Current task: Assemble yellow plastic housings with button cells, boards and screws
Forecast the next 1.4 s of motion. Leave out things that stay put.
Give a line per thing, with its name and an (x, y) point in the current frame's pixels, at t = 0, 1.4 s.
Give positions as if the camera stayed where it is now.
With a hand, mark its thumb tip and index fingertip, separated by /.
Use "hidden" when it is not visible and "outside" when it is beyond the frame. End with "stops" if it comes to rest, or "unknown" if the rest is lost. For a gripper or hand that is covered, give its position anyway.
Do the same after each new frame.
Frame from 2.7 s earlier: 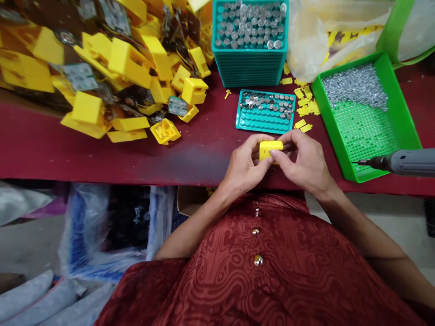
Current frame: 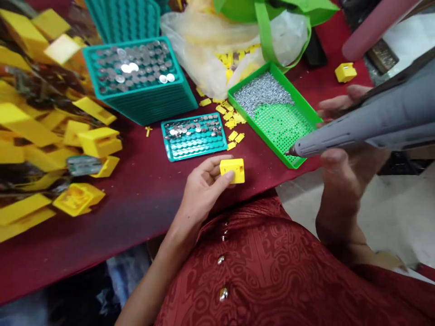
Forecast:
yellow plastic housing: (232, 170) (233, 159)
grey electric screwdriver: (370, 120) (350, 81)
left hand: (237, 171)/(230, 159) (238, 153)/(232, 149)
right hand: (316, 139)/(313, 111) (317, 89)/(312, 83)

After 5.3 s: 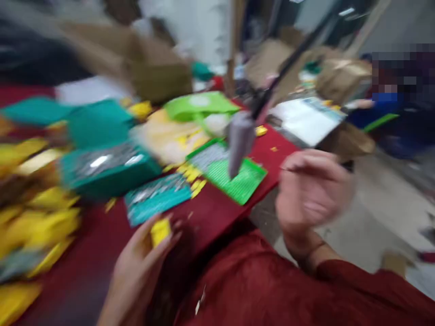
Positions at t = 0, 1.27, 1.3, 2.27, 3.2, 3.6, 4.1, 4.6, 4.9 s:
yellow plastic housing: (160, 232) outside outside hidden hidden hidden hidden hidden hidden
yellow plastic housing: hidden hidden hidden outside outside (102, 248) outside outside outside
small circuit board with wired buzzer: hidden hidden hidden hidden hidden (84, 270) (102, 302) outside hidden
small brown circuit board: hidden hidden hidden hidden hidden hidden outside outside (30, 303)
left hand: (180, 229)/(167, 214) outside outside outside unknown
right hand: (269, 175)/(274, 162) (82, 281)/(87, 273) (80, 278)/(86, 271) outside outside/(4, 269) (80, 270)/(95, 240) (100, 305)/(108, 296) (39, 305)/(60, 296) (40, 278)/(61, 275)

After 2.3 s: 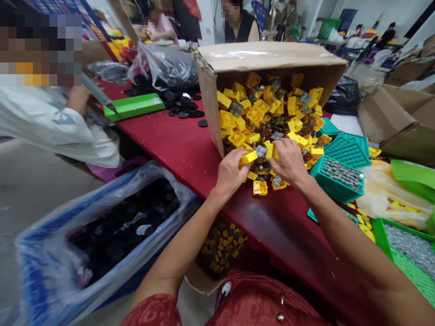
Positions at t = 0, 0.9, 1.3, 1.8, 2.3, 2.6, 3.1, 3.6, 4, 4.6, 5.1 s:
yellow plastic housing: (271, 150) (296, 188) (315, 218) (283, 257) (265, 260) (258, 247) (258, 241) (256, 238) (257, 233) (278, 234) (298, 217)
yellow plastic housing: (248, 158) (230, 148) (226, 167) stops
yellow plastic housing: hidden hidden (247, 196) (247, 196) (247, 196) (256, 198) (257, 205) stops
small circuit board with wired buzzer: hidden hidden (299, 216) (291, 239) (276, 242) hidden hidden hidden (277, 213) (288, 231) (311, 226)
small brown circuit board: hidden hidden hidden (266, 210) (261, 200) (272, 199) (273, 210) (272, 202) stops
left hand: (249, 162)/(249, 154) (240, 150)/(231, 152) (266, 190)/(264, 177) (295, 250)/(289, 245) (277, 255)/(272, 247) (267, 240)/(266, 234) (267, 235)/(266, 230) (266, 231)/(264, 225) (267, 227)/(264, 221) (294, 252)/(282, 219) (309, 216)/(297, 219)
right hand: (269, 158)/(268, 147) (289, 194)/(293, 187) (308, 219)/(307, 207) (294, 242)/(290, 238) (264, 199)/(265, 202) (275, 192)/(276, 198) (276, 206)/(267, 207) (276, 212)/(263, 211) (284, 202)/(279, 198) (309, 227)/(304, 223) (331, 221)/(326, 221)

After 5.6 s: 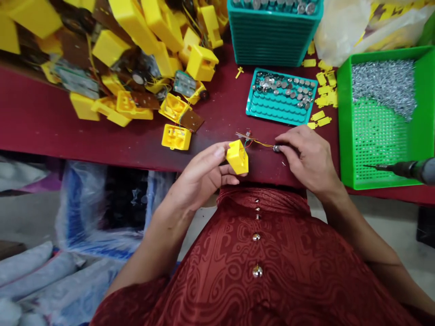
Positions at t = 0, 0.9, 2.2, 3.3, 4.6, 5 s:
yellow plastic housing: (237, 157) (265, 150) (258, 141) (248, 152) (233, 146) (246, 146)
small circuit board with wired buzzer: (244, 138) (266, 124) (263, 119) (261, 123) (231, 165) (243, 171)
left hand: (236, 151)/(238, 147) (265, 152)/(269, 135) (280, 142)/(263, 127) (270, 150)/(260, 142) (248, 145)/(249, 132) (254, 152)/(257, 128)
right hand: (279, 145)/(270, 141) (271, 154)/(266, 155) (298, 146)/(288, 143) (277, 102)/(266, 129) (240, 171)/(231, 173) (258, 173)/(250, 177)

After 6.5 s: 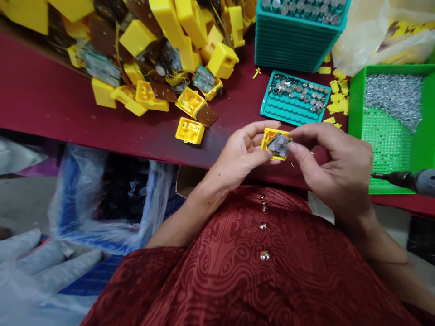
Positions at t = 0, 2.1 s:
yellow plastic housing: (276, 143) (308, 145)
small circuit board with wired buzzer: (279, 145) (309, 145)
left hand: (286, 153)/(279, 127) (325, 147)/(314, 131)

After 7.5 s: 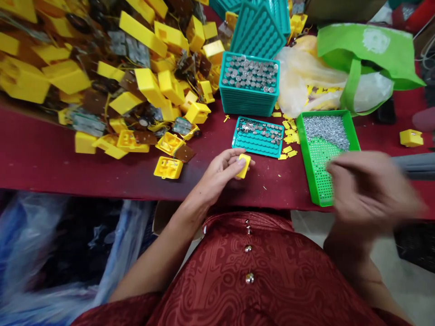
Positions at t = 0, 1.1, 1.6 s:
yellow plastic housing: (242, 166) (227, 157) (249, 155)
left hand: (252, 158)/(246, 152) (227, 146)/(231, 147) (248, 146)/(252, 143)
right hand: (306, 155)/(300, 154) (280, 140)/(276, 148) (268, 143)/(269, 144)

